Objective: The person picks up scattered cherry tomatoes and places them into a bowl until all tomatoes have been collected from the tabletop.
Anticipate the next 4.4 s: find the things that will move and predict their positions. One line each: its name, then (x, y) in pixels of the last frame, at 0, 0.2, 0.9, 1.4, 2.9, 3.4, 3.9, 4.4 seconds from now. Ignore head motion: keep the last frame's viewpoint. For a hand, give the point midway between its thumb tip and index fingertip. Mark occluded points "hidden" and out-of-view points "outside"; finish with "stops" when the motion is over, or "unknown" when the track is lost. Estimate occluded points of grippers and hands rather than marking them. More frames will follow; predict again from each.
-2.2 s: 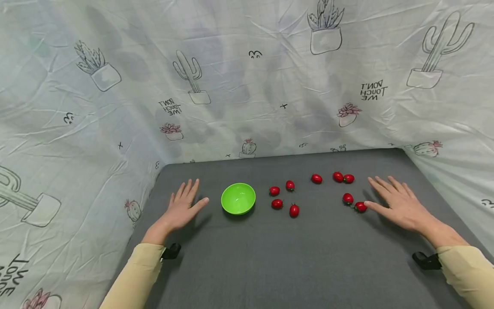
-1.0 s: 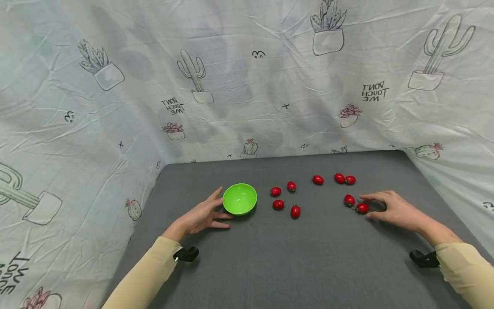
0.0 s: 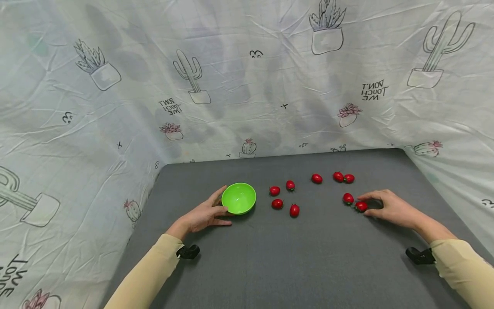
red cherry tomato: (361, 206) (361, 206) (361, 206) (362, 207) (349, 192) (317, 184) (286, 183) (269, 184)
right hand: (360, 207) (360, 207) (359, 208) (359, 209) (347, 194) (315, 186) (284, 185) (265, 186)

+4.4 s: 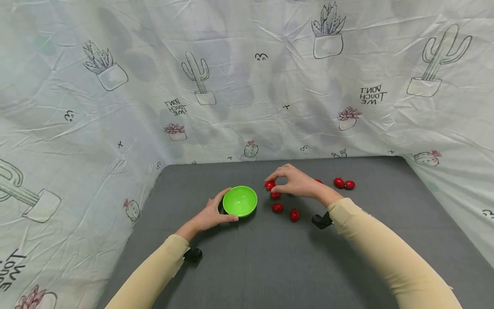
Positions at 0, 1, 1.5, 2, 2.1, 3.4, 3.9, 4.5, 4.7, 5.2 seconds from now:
red cherry tomato: (270, 185) (247, 198) (246, 203) stops
right hand: (266, 187) (244, 201) (242, 206) (240, 208) (240, 208) (293, 199) (328, 203) (349, 205) (352, 205) (349, 208)

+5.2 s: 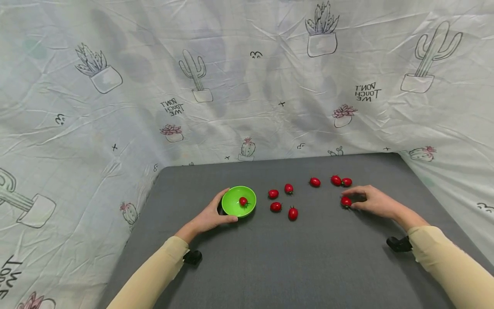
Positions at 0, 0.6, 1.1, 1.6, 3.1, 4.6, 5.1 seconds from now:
red cherry tomato: (346, 202) (346, 203) (342, 205) (340, 202) (269, 180) (240, 198) (238, 205)
right hand: (345, 201) (344, 205) (341, 206) (337, 204) (266, 182) (237, 199) (239, 197)

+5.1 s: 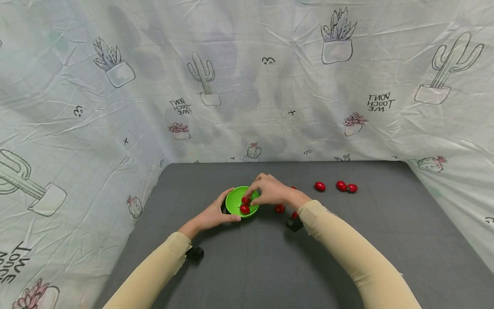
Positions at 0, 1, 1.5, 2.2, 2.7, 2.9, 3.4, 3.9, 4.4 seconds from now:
right hand: (246, 203) (282, 188) (324, 184) (351, 181) (352, 184) (353, 186) stops

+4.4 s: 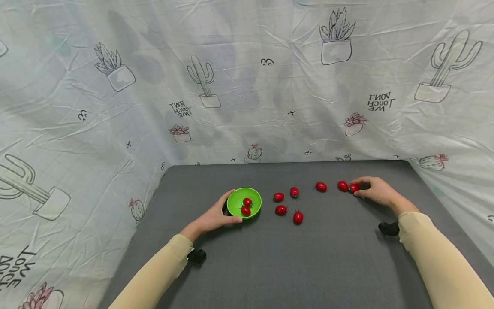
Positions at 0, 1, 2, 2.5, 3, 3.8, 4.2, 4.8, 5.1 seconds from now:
red cherry tomato: (354, 188) (360, 185) (307, 178) (282, 183) (262, 189) (252, 197) (253, 199) (251, 208) (251, 208)
right hand: (352, 189) (358, 186) (305, 180) (278, 185) (259, 191) (250, 200) (249, 201) (254, 194) (262, 189)

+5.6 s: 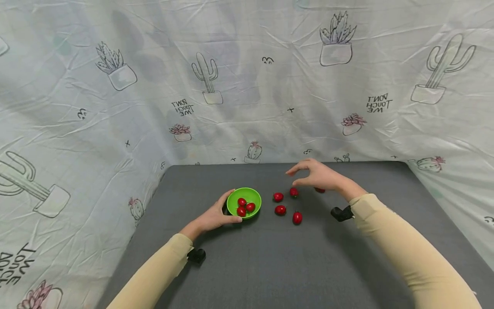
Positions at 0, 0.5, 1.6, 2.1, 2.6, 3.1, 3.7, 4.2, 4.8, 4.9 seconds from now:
red cherry tomato: (342, 185) (342, 185) (342, 185) (342, 184) (342, 184) (344, 184) (343, 180) (327, 172) (295, 173) (291, 173)
right hand: (288, 180) (316, 172) (345, 180) (342, 184) (342, 185) (342, 186) (340, 182) (326, 173) (294, 173) (290, 173)

